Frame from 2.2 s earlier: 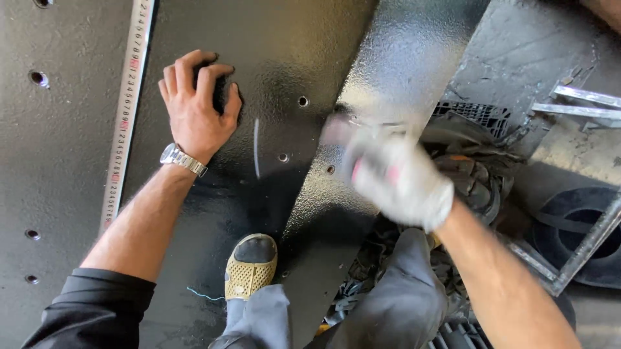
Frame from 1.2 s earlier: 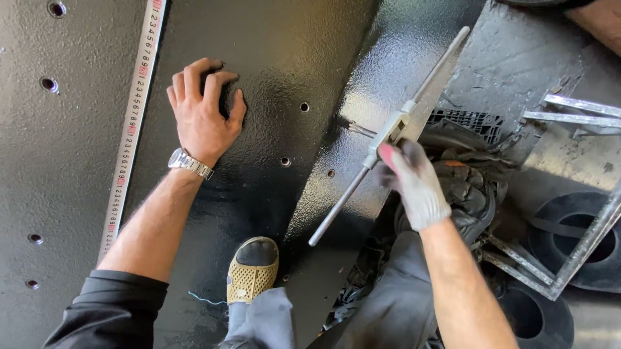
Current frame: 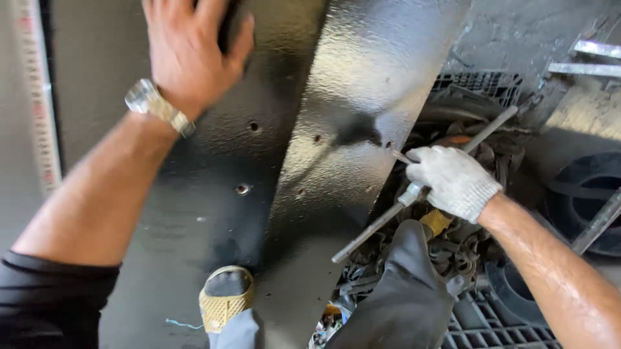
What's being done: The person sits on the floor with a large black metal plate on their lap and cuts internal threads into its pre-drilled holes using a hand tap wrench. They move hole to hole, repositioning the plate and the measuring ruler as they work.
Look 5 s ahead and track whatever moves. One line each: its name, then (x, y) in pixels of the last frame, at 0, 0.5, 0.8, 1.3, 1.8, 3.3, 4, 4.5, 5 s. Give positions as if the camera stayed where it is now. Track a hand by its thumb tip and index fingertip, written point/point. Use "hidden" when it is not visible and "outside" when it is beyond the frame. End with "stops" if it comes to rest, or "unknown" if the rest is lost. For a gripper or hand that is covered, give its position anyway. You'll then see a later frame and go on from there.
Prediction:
silver T-handle tap wrench: (427, 181) (418, 174) (415, 176) (426, 168) (433, 175) (420, 172) (438, 179) (430, 169) (413, 176)
right hand: (432, 188)/(418, 177) (409, 180)/(410, 178) (407, 181)/(409, 179) (403, 163)/(409, 163) (429, 186)/(452, 139) (432, 188)/(431, 184) (467, 49)/(452, 65) (395, 200)/(376, 216) (483, 115)/(461, 115)

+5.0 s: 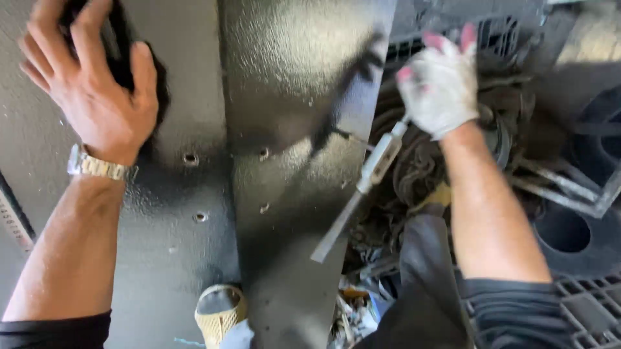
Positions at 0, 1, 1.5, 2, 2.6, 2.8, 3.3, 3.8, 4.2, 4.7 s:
silver T-handle tap wrench: (380, 159) (375, 174) (368, 165) (367, 159) (366, 158) (375, 155) (366, 165) (386, 157) (387, 153) (368, 149)
left hand: (133, 71)/(106, 23) (129, 74)/(104, 31) (126, 72)/(93, 31) (119, 73)/(88, 31) (124, 61)/(89, 22) (124, 62)/(90, 24) (135, 56)/(99, 19) (139, 61)/(109, 26) (133, 59)/(102, 27) (125, 71)/(100, 36)
right hand: (437, 80)/(418, 83) (426, 104)/(416, 131) (363, 65)/(351, 51) (394, 162)/(410, 167) (394, 179)/(386, 170) (382, 136)/(372, 141) (384, 138)/(359, 156) (376, 174)/(378, 173) (392, 158)/(397, 135) (362, 170)/(364, 160)

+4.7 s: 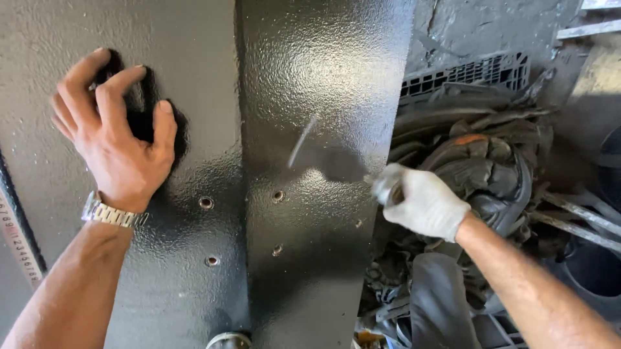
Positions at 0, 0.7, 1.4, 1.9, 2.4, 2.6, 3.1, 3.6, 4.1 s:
silver T-handle tap wrench: (390, 186) (441, 217) (439, 334) (387, 314) (348, 283) (327, 266) (239, 347) outside (212, 320)
left hand: (157, 118)/(137, 89) (154, 117)/(138, 84) (164, 96)/(130, 55) (73, 127)/outside (156, 193)/(104, 162) (171, 212)/(122, 186) (132, 343)/(129, 330) (122, 344)/(131, 322) outside
right hand: (384, 209)/(386, 197) (423, 233)/(423, 230) (423, 342)/(426, 320) (377, 310)/(385, 295) (341, 296)/(341, 273) (315, 298)/(317, 267) outside/(218, 330) outside (203, 335)/(209, 305)

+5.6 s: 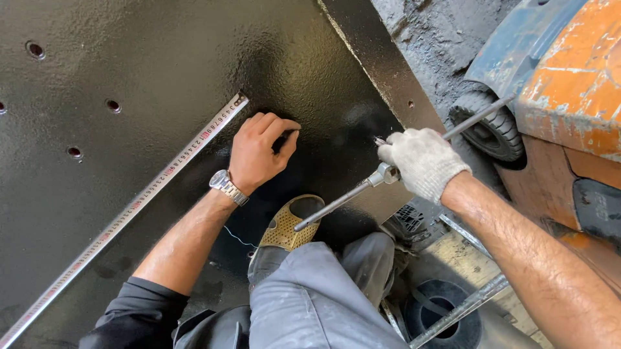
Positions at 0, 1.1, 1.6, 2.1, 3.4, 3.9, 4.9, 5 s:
silver T-handle tap wrench: (400, 166) (398, 136) (391, 137) (388, 149) (384, 135) (382, 145) (381, 159) (377, 156)
left hand: (294, 135)/(295, 129) (373, 189)/(380, 183) (358, 183)/(361, 173) (362, 201)/(358, 185) (360, 221)/(356, 209) (340, 192)/(341, 180) (329, 220)/(321, 214) (298, 191)/(293, 180)
right hand: (401, 166)/(392, 160) (385, 129)/(395, 124) (382, 154)/(380, 145) (374, 132)/(373, 140) (362, 153)/(368, 151) (392, 138)/(413, 106) (411, 106)/(441, 87) (436, 126)/(451, 133)

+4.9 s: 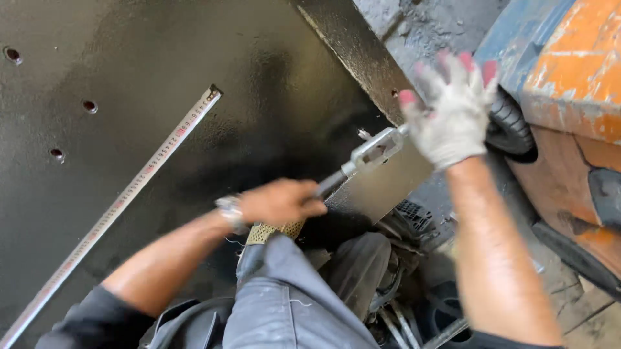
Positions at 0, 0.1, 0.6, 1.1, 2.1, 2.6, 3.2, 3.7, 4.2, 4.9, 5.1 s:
silver T-handle tap wrench: (376, 149) (372, 146) (369, 165) (354, 165) (353, 170) (380, 162) (384, 176) (359, 167) (362, 160) (370, 165) (362, 151)
steel measuring tape with red marks: (112, 215) (112, 215) (84, 210) (79, 205) (84, 202) (73, 251) (106, 203) (94, 217) (112, 194) (159, 167) (159, 167)
left hand: (321, 207)/(314, 202) (294, 174)/(289, 163) (202, 103)/(199, 99) (203, 117)/(202, 114) (220, 130)/(221, 125) (218, 124)/(222, 123) (201, 123)/(206, 120) (178, 76)/(182, 77) (181, 70)/(186, 69) (323, 93)/(323, 88) (361, 103)/(359, 96)
right hand: (407, 97)/(436, 82) (430, 122)/(443, 132) (291, 138)/(269, 155) (407, 110)/(432, 121) (384, 61)/(397, 66) (367, 221)/(367, 235) (405, 47)/(410, 54) (421, 168)/(435, 182) (349, 236)/(353, 227) (374, 169)/(376, 169) (351, 157)/(367, 145)

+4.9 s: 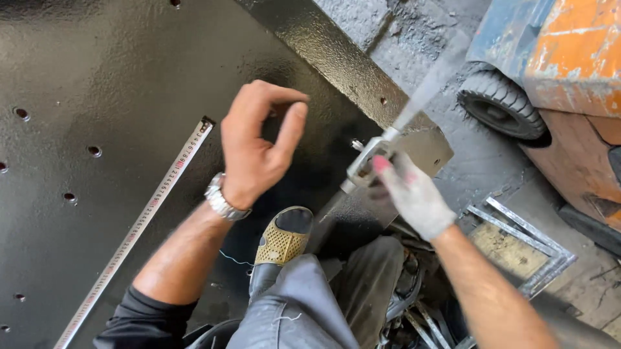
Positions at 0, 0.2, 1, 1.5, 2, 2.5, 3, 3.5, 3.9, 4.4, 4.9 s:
silver T-handle tap wrench: (370, 162) (359, 148) (363, 168) (365, 149) (410, 209) (407, 225) (408, 224) (409, 196) (392, 200) (388, 203) (396, 199)
left hand: (297, 104)/(296, 99) (337, 107)/(334, 100) (323, 178)/(316, 166) (358, 230)/(355, 204) (353, 202)/(365, 191) (342, 206)/(353, 198) (355, 216)/(371, 206) (323, 161)/(322, 155) (312, 159)/(312, 153) (309, 163)/(308, 157) (310, 162)/(309, 157)
right hand: (374, 165)/(378, 164) (350, 157)/(364, 141) (360, 214)/(367, 204) (345, 157)/(362, 146) (392, 222)/(395, 208) (394, 229)/(392, 219) (402, 216)/(398, 210) (395, 209)/(398, 190) (386, 210)/(383, 189) (392, 211)/(386, 196) (392, 204)/(389, 200)

